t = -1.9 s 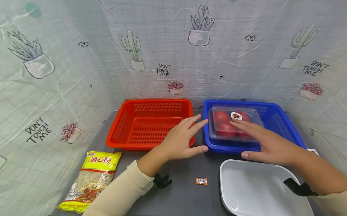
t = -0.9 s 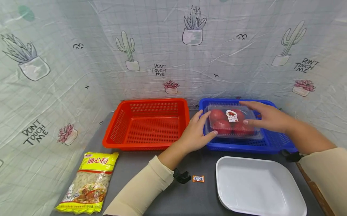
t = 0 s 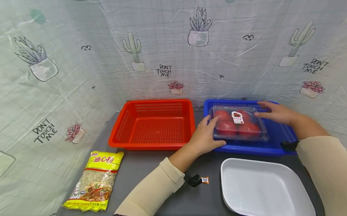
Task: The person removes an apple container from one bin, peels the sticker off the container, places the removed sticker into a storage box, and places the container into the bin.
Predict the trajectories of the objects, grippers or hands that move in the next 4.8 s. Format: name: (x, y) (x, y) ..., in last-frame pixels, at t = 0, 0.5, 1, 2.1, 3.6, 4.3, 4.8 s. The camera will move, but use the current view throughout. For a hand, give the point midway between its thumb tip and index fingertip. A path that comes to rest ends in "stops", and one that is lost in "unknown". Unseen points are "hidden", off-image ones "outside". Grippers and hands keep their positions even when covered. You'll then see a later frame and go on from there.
clear plastic container of red apples: (238, 123) (238, 123) (238, 122) (247, 114) (243, 115) (215, 130) (200, 140)
white and red fruit label sticker: (237, 118) (237, 118) (238, 116) (244, 108) (244, 107) (214, 123) (200, 133)
left hand: (221, 129) (222, 129) (222, 128) (221, 129) (195, 121) (179, 125) (165, 133)
right hand: (256, 109) (256, 115) (255, 114) (266, 103) (266, 102) (242, 115) (229, 125)

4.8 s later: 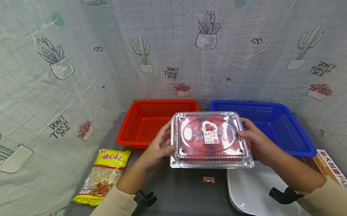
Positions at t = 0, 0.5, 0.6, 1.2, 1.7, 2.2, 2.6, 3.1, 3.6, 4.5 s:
clear plastic container of red apples: (210, 139) (194, 148) (191, 149) (172, 161) (164, 172) (162, 178) (162, 182) stops
white and red fruit label sticker: (210, 133) (195, 141) (192, 142) (173, 156) (164, 165) (162, 170) (162, 175) (163, 180) stops
left hand: (173, 133) (158, 141) (155, 142) (139, 151) (133, 159) (132, 167) (133, 171) (133, 175) (133, 172) (133, 171)
right hand: (235, 126) (221, 135) (218, 136) (200, 148) (190, 157) (187, 162) (186, 166) (186, 170) (187, 170) (188, 166)

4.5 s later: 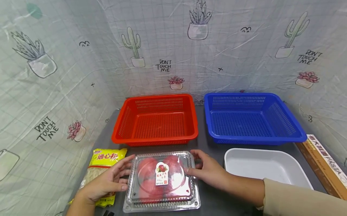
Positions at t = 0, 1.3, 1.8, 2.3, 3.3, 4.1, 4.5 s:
left hand: (130, 169) (150, 176) (152, 175) (152, 177) stops
right hand: (186, 161) (166, 171) (162, 172) (164, 178) (158, 172) (157, 170) (155, 169)

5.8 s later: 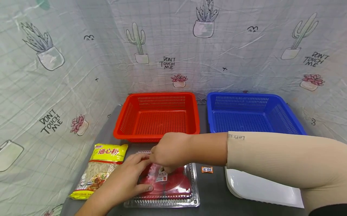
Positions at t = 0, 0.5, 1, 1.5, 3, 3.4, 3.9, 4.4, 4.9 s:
white and red fruit label sticker: (162, 174) (176, 177) (211, 174) (255, 174) (260, 181) (261, 184) stops
right hand: (161, 166) (176, 168) (214, 162) (257, 169) (256, 176) (254, 177) (243, 172) (210, 162) (190, 160)

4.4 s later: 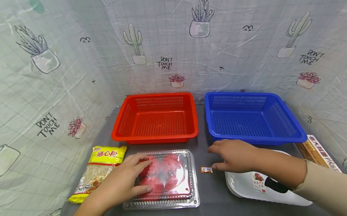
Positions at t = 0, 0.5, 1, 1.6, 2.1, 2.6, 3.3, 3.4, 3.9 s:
left hand: (152, 176) (152, 176) (152, 175) (147, 168) (134, 145) (122, 136) (120, 130) (120, 131) unknown
right hand: (209, 161) (189, 160) (184, 160) (183, 159) (182, 159) (181, 157) (187, 156) (188, 155) unknown

